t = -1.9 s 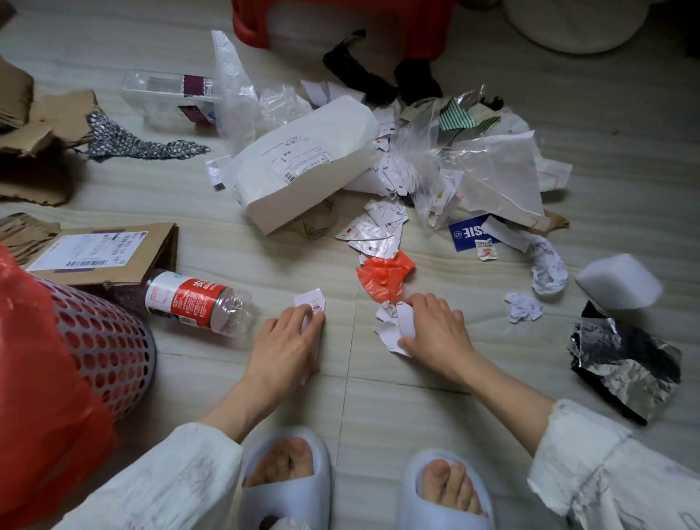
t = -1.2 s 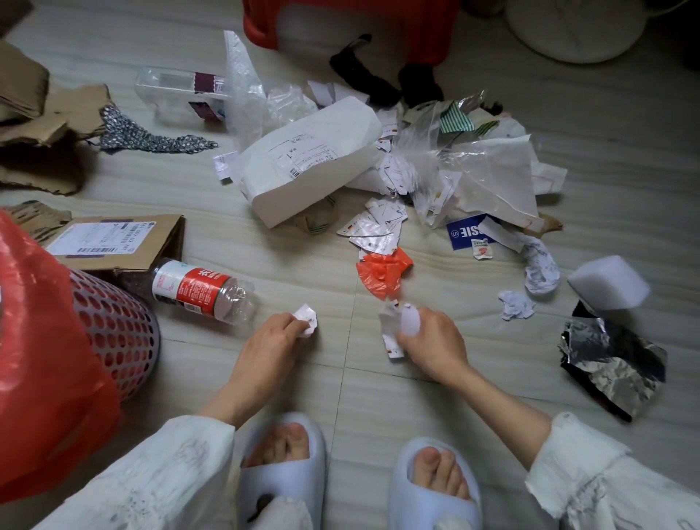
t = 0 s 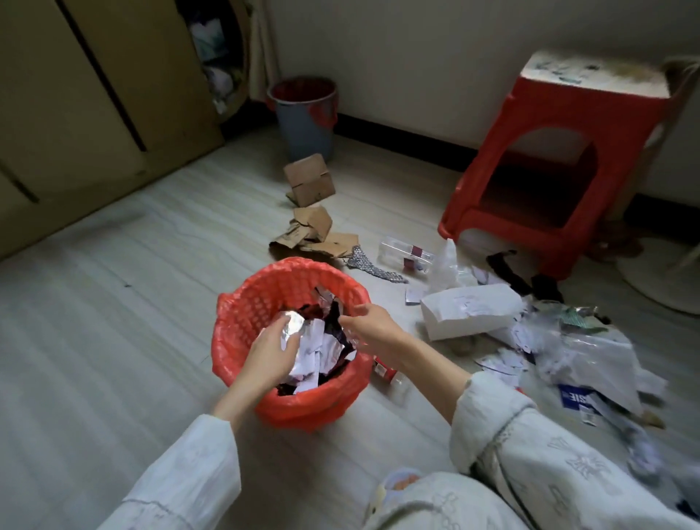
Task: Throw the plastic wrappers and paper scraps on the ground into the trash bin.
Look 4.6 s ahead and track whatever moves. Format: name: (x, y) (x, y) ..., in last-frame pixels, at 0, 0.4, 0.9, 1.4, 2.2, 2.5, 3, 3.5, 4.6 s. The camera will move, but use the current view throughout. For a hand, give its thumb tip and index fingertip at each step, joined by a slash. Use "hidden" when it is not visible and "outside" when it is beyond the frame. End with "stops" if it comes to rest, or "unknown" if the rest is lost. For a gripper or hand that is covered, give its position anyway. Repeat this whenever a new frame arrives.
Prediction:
small white paper scrap: (292, 326) (282, 348) (282, 348) (282, 348) (282, 348) (282, 348) (282, 348) (282, 348) hidden
orange plastic wrapper: (504, 399) (504, 399) (504, 399) (504, 399) (497, 438) (493, 447) (498, 419) (407, 302) (303, 367)
silver and black foil wrapper: outside outside outside outside (602, 520) (576, 518) (588, 464) (497, 328) (314, 326)
left hand: (296, 329)/(291, 310) (421, 339)/(431, 328) (602, 451)/(607, 444) (531, 446)/(545, 424) (492, 457)/(510, 449) (486, 458)/(501, 453) (511, 423)/(526, 415) (416, 325)/(421, 307) (298, 320)/(305, 315)
right hand: (340, 322)/(346, 322) (477, 350)/(469, 359) outside outside (581, 529)/(612, 489) outside/(590, 522) (591, 492)/(599, 470) (505, 327)/(511, 308) (326, 320)/(332, 310)

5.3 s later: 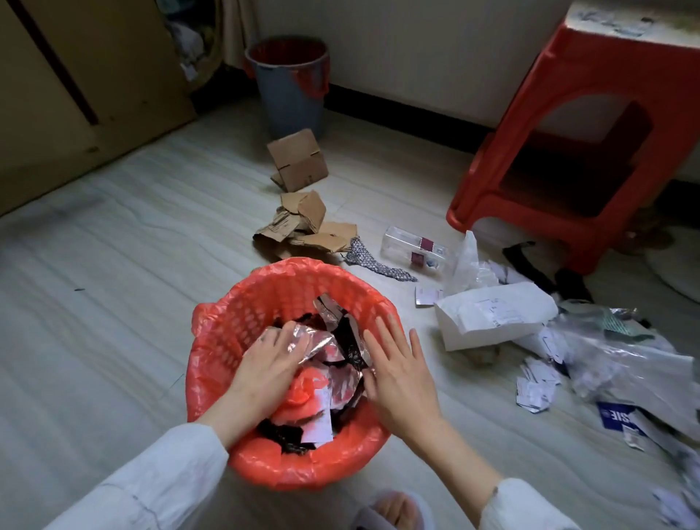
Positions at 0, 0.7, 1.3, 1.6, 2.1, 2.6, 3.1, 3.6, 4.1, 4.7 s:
silver and black foil wrapper: (323, 355) (312, 364) (312, 361) (308, 358) (321, 349) stops
bunch of printed paper scraps: (537, 385) (537, 385) (537, 385) (537, 385) (537, 385) (537, 385) (537, 385) (537, 385) (530, 398) (533, 416)
small crumpled white paper: (675, 508) (675, 508) (675, 508) (675, 508) (675, 508) (675, 508) (675, 508) (675, 508) (642, 495) hidden
long crumpled white tissue: (698, 480) (698, 480) (698, 480) (698, 480) (698, 480) (698, 480) (698, 480) (698, 480) (632, 472) (628, 450)
left hand: (284, 370)/(297, 347) (334, 405)/(327, 365) (342, 394)/(340, 362) (343, 389)/(339, 358) (335, 370)/(341, 344) (386, 353)/(398, 317) (607, 386)/(619, 358) (565, 417)/(572, 388) (514, 417)/(527, 413) (508, 434)/(536, 423)
right hand: (368, 372)/(366, 340) (359, 365)/(351, 327) (362, 364)/(350, 323) (363, 364)/(350, 327) (376, 360)/(362, 313) (455, 375)/(444, 317) outside (686, 492)/outside (650, 511)/(636, 487) (622, 430)/(654, 412)

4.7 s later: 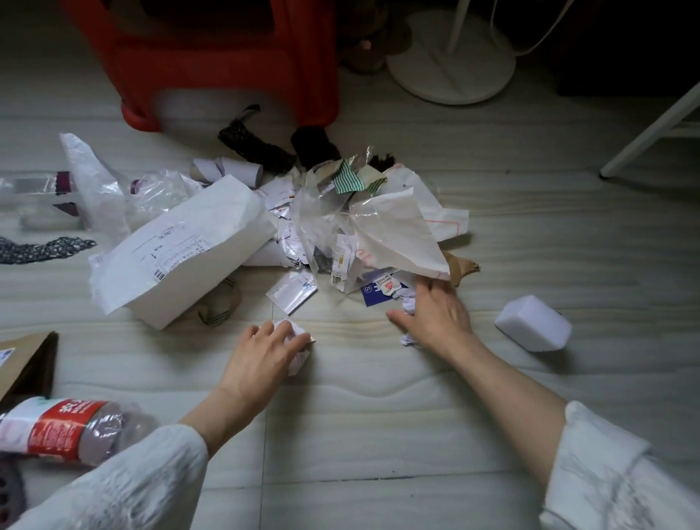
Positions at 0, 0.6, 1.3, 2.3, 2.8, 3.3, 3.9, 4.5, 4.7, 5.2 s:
bunch of printed paper scraps: (297, 345) (291, 356) (274, 378) hidden outside stops
blue card with paper scraps: (382, 290) (356, 333) (350, 358) outside outside stops
long crumpled white tissue: (408, 317) (411, 359) (416, 412) hidden hidden (406, 384) (406, 384) (384, 394) (342, 364) (313, 323)
white foam block: (533, 323) (533, 323) (533, 323) (533, 323) (533, 323) (531, 319) (529, 314) (472, 312) (440, 311) (440, 295)
brown tape scrap: (459, 267) (459, 267) (459, 267) (459, 267) (459, 267) (459, 267) (459, 267) (459, 267) (459, 267) (449, 277)
left hand: (269, 390)/(298, 355) (281, 363)/(288, 341) (281, 375)/(282, 363) unknown
right hand: (388, 307)/(416, 265) (367, 370)/(372, 345) (346, 362)/(368, 332) unknown

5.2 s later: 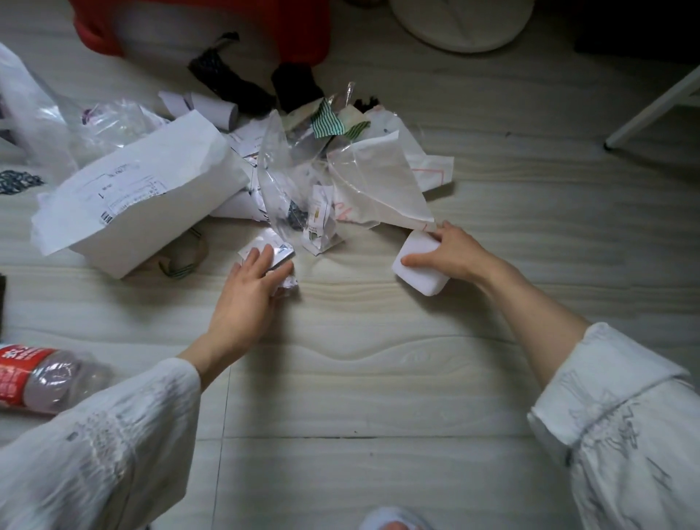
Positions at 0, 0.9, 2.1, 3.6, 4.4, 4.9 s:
long crumpled white tissue: (287, 283) (265, 328) outside outside stops
white foam block: (422, 263) (391, 322) outside outside stops
small silver sachet: (269, 249) (277, 328) hidden hidden hidden hidden
brown tape scrap: (421, 241) (393, 263) hidden hidden hidden hidden
left hand: (271, 289)/(286, 277) (225, 356)/(254, 315) unknown
right hand: (402, 258)/(423, 233) (376, 357)/(388, 303) unknown

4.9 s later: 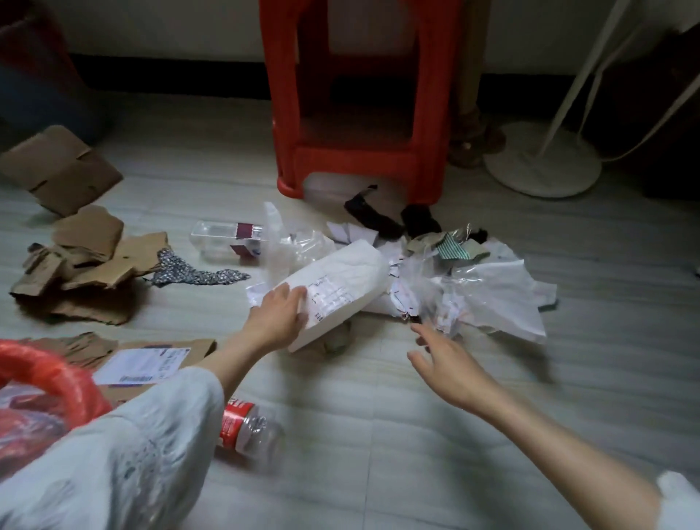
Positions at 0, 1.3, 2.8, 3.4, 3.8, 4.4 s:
white paper bag with label: (331, 292) (580, 373) (311, 380) outside (33, 458) (90, 455)

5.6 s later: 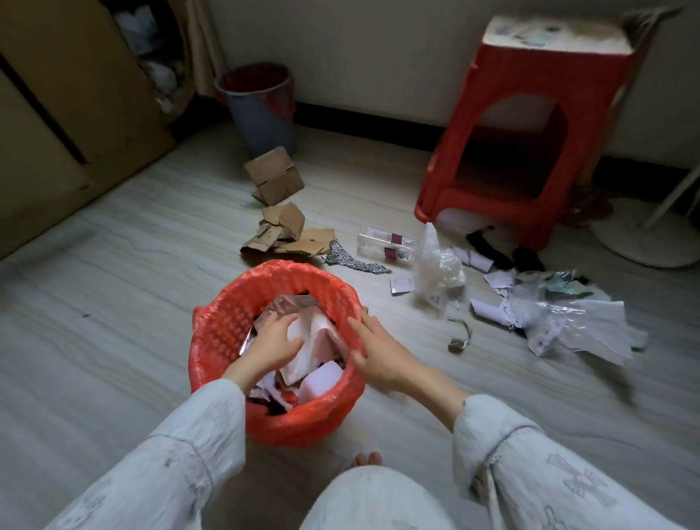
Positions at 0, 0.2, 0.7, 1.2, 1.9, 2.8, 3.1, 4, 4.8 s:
clear plastic wrapper: (536, 309) (536, 309) (536, 309) (542, 300) (520, 350) (520, 350) (486, 375) (461, 369) (463, 378)
white printed label scraps: hidden hidden hidden (560, 328) (560, 328) (470, 412) (465, 415) (459, 419) (543, 374)
left hand: (301, 339)/(297, 315) (328, 315)/(332, 296) (513, 303)/(517, 292) (558, 307)/(516, 286) (481, 351)/(494, 329) (488, 378)/(469, 336) (451, 358)/(456, 342) (426, 352)/(433, 346) (471, 398)/(472, 383)
right hand: (351, 347)/(344, 316) (384, 343)/(372, 305) (573, 321)/(561, 309) (600, 335)/(624, 331) (534, 390)/(535, 387) (491, 431)/(486, 438) (483, 423)/(481, 435) (470, 413)/(457, 402) (541, 373)/(539, 384)

